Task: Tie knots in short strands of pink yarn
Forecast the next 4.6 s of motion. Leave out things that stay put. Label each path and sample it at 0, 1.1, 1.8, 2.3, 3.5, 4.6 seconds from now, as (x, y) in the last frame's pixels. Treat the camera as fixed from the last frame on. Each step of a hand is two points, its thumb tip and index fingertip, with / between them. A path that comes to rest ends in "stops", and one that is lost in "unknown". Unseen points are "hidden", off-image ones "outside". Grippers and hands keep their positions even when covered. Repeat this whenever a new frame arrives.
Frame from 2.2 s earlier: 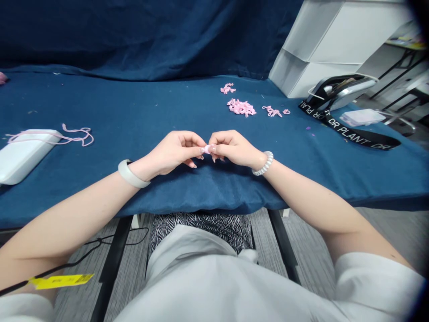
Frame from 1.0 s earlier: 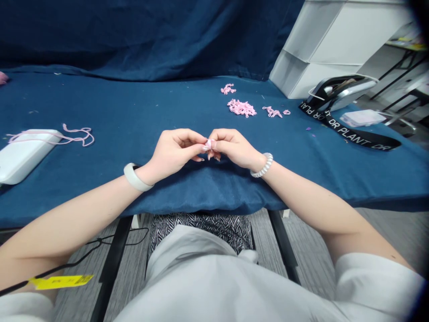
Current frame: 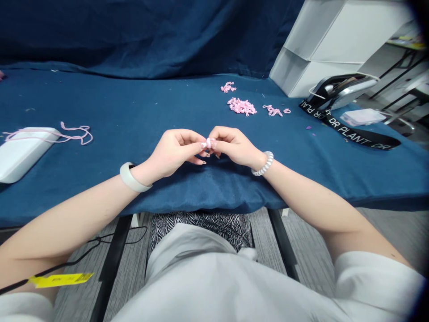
right hand: (206, 144)/(210, 149) (208, 146)/(210, 148) (207, 138)/(214, 146) (210, 136)/(218, 145) (204, 148)/(207, 152) (209, 130)/(211, 149)

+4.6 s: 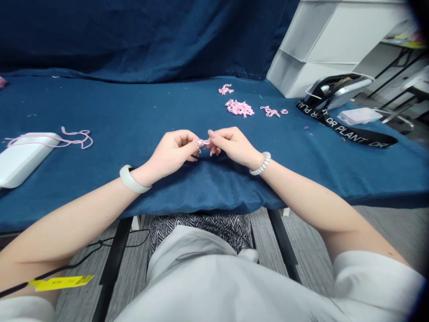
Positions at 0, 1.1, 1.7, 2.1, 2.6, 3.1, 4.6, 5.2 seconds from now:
left hand: (207, 142)/(202, 148) (203, 140)/(197, 145) (200, 143)/(197, 145) (201, 148)/(199, 146) (205, 150)/(201, 146) (205, 144)/(199, 146) (204, 144)/(198, 147) (201, 137)/(200, 142)
right hand: (206, 133)/(209, 151) (206, 132)/(209, 150) (202, 143)/(208, 152) (203, 143)/(208, 152) (205, 139)/(211, 150) (205, 139)/(209, 150) (200, 142)/(206, 154) (199, 146)/(207, 153)

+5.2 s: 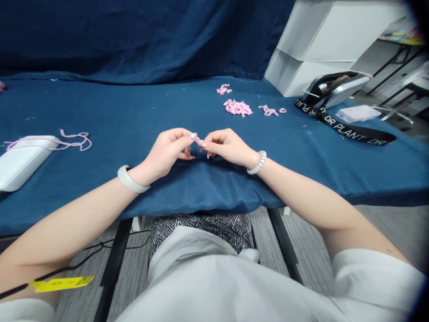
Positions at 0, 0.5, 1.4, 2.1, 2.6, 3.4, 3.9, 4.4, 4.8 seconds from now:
knotted pink yarn strand: (198, 140) (199, 141) (198, 143) (204, 121) hidden hidden hidden hidden hidden
short pink yarn strand: (70, 144) (70, 144) (70, 144) (70, 144) (70, 144) (70, 139) (69, 137) (146, 133) (206, 130)
left hand: (198, 137)/(197, 143) (199, 141)/(194, 145) (199, 141)/(194, 149) (193, 134)/(197, 145) (197, 140)/(200, 150) (98, 143)/(101, 137) (69, 136)/(65, 140) unknown
right hand: (196, 146)/(205, 153) (197, 140)/(203, 149) (197, 139)/(204, 149) (206, 119)/(211, 126) (227, 85)/(232, 89) (205, 136)/(201, 123) (195, 143)/(193, 135) (195, 142)/(192, 133) (212, 112)/(201, 118)

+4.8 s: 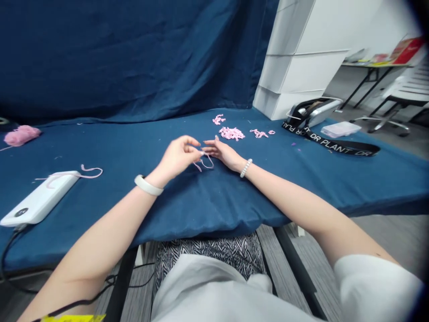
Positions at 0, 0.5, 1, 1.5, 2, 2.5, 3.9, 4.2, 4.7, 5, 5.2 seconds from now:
short pink yarn strand: (205, 156) (207, 152) (209, 150) (214, 154) (209, 156) (200, 138) (220, 163) (221, 164) (220, 163) (213, 160) (212, 156)
left hand: (202, 152)/(198, 145) (200, 162)/(199, 158) (190, 162)/(187, 168) (197, 151)/(196, 149) (204, 159)/(201, 166) (185, 137)/(184, 144) (195, 154)/(195, 152) (195, 169)/(201, 166) (199, 164)/(198, 167) (197, 150)/(194, 152) (198, 150)/(196, 144)
right hand: (209, 141)/(201, 146) (207, 148)/(207, 157) (223, 139)/(223, 147) (211, 151)/(215, 159) (209, 153)/(213, 161) (223, 136)/(227, 144) (223, 129)/(219, 137) (218, 142)/(214, 141) (219, 140)/(214, 139) (224, 135)/(220, 135) (228, 132)/(226, 130)

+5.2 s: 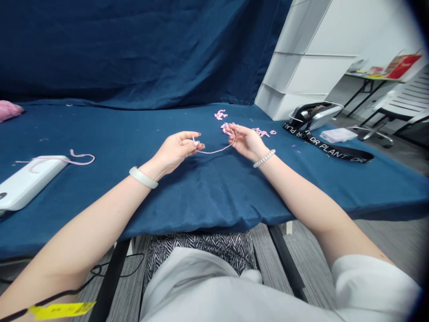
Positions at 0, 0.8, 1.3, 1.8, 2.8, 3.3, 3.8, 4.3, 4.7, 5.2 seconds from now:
short pink yarn strand: (216, 151) (207, 146) (205, 171) (207, 174) (203, 171) (204, 170) (201, 168) (204, 170) (207, 178) (205, 178)
left hand: (202, 144)/(200, 137) (168, 143)/(164, 145) (195, 151)/(194, 146) (200, 155)/(200, 151) (204, 158)/(205, 156) (208, 159)/(208, 156) (206, 156)/(205, 157) (203, 153)/(199, 159) (207, 156)/(203, 161) (207, 156)/(205, 160)
right hand: (233, 128)/(230, 126) (242, 118)/(241, 106) (207, 151)/(206, 143) (203, 157)/(204, 154) (203, 164)/(206, 138) (207, 163)/(207, 133) (206, 160)/(202, 132) (201, 159)/(199, 150) (203, 154)/(200, 157) (204, 152)/(203, 155)

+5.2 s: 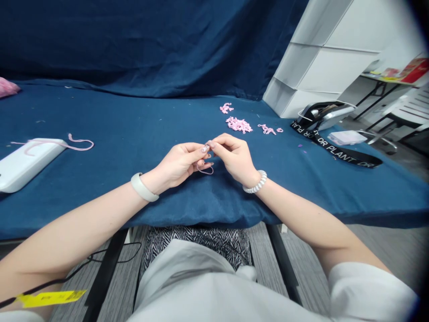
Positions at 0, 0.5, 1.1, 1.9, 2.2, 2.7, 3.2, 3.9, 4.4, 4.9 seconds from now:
left hand: (212, 149)/(210, 153) (211, 147)/(206, 158) (206, 144)/(205, 154) (207, 152)/(207, 156) (208, 150)/(205, 158) (210, 146)/(205, 157) (217, 154)/(207, 165) stops
right hand: (209, 144)/(208, 148) (206, 147)/(203, 150) (204, 150)/(201, 150) (206, 146)/(206, 150) (210, 141)/(204, 147) (211, 143)/(203, 147) (208, 146)/(216, 158) (208, 148)/(215, 160) (204, 147)/(215, 165) (203, 147)/(215, 164)

